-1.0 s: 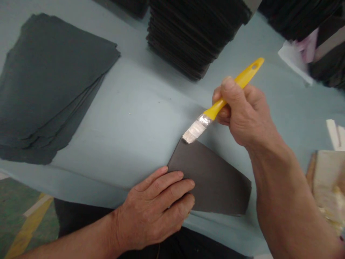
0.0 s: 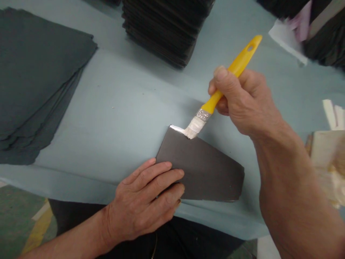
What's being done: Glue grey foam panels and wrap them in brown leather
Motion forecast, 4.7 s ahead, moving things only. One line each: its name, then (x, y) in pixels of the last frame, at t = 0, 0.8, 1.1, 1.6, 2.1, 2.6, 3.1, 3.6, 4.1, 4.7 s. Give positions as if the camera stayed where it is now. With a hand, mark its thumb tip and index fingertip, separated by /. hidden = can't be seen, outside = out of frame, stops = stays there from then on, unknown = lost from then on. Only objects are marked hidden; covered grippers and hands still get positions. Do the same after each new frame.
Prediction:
yellow-handled glue brush: (222, 89) (249, 105) (259, 112) (271, 119) (283, 128) (288, 133) (305, 148) (330, 211) (262, 249) (219, 253)
left hand: (174, 193)/(181, 189) (173, 188)/(179, 187) (172, 187)/(179, 185) (167, 185)/(175, 184) (164, 182)/(175, 181) (163, 182)/(175, 181) (163, 183)/(177, 181) (171, 199)/(181, 187) (157, 187)/(180, 191) (151, 171)/(179, 172)
right hand: (215, 63)/(209, 97) (244, 83)/(233, 110) (251, 89)/(240, 118) (268, 98)/(250, 123) (275, 110)/(262, 131) (277, 114)/(270, 136) (295, 132)/(285, 149) outside/(298, 194) (294, 244)/(253, 232) (237, 251)/(215, 238)

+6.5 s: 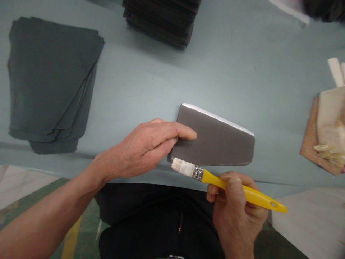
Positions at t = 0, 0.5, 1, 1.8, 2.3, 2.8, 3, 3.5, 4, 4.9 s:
yellow-handled glue brush: (228, 186) (233, 188) (241, 188) (257, 188) (263, 193) (244, 186) (243, 185) (253, 188) (260, 189) (270, 188)
left hand: (174, 138)/(194, 139) (176, 138)/(194, 139) (175, 138)/(193, 139) (177, 138)/(193, 139) (176, 137)/(193, 138) (180, 139)/(195, 140) (181, 139)/(194, 140) (181, 140)/(193, 139) (179, 138)/(191, 138) (173, 137)/(190, 138)
right hand: (228, 173)/(220, 183) (233, 174)/(223, 182) (243, 175)/(231, 183) (261, 176)/(246, 183) (267, 182)/(252, 190) (247, 175)/(236, 184) (246, 173)/(235, 183) (257, 176)/(243, 184) (266, 177)/(250, 185) (275, 176)/(260, 183)

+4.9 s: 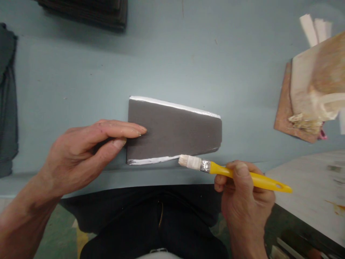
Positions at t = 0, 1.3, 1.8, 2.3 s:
yellow-handled glue brush: (234, 174) (240, 167) (249, 167) (252, 180)
right hand: (236, 161)/(228, 169) (249, 153)/(237, 163) (257, 153)/(246, 164) (260, 164)/(247, 176)

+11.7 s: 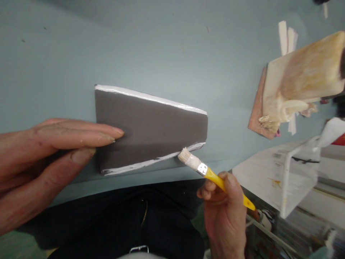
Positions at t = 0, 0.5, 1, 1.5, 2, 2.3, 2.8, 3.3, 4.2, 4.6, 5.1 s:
yellow-handled glue brush: (217, 181) (222, 188) (204, 189) (198, 187) (205, 190) (176, 196) (170, 198) (156, 205) (155, 202) (141, 202) (152, 206)
right hand: (228, 175)/(218, 182) (229, 180)/(221, 187) (214, 183)/(206, 190) (207, 180)/(198, 192) (212, 182)/(206, 192) (185, 185)/(178, 196) (176, 189)/(173, 197) (165, 194)/(160, 203) (160, 190)/(160, 199) (150, 187)/(147, 203) (160, 195)/(156, 205)

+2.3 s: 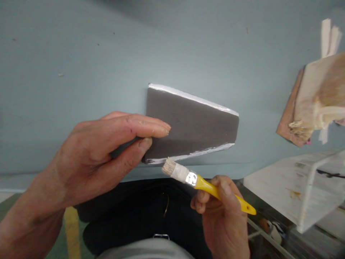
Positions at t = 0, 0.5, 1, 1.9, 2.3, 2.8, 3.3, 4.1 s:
yellow-handled glue brush: (209, 189) (204, 190) (194, 194) (195, 191) (181, 189) (187, 195) (221, 200) (224, 182)
left hand: (145, 143)/(165, 135) (145, 142)/(169, 141) (143, 143)/(168, 141) (138, 142)/(169, 143) (139, 143)/(168, 144) (143, 143)/(170, 142) (146, 139)/(164, 133) (152, 137)/(159, 128)
right hand: (220, 179)/(209, 189) (214, 181)/(204, 190) (205, 184)/(195, 193) (204, 180)/(197, 189) (191, 177)/(184, 191) (197, 185)/(189, 195) (233, 194)/(219, 198) (234, 177)/(219, 176)

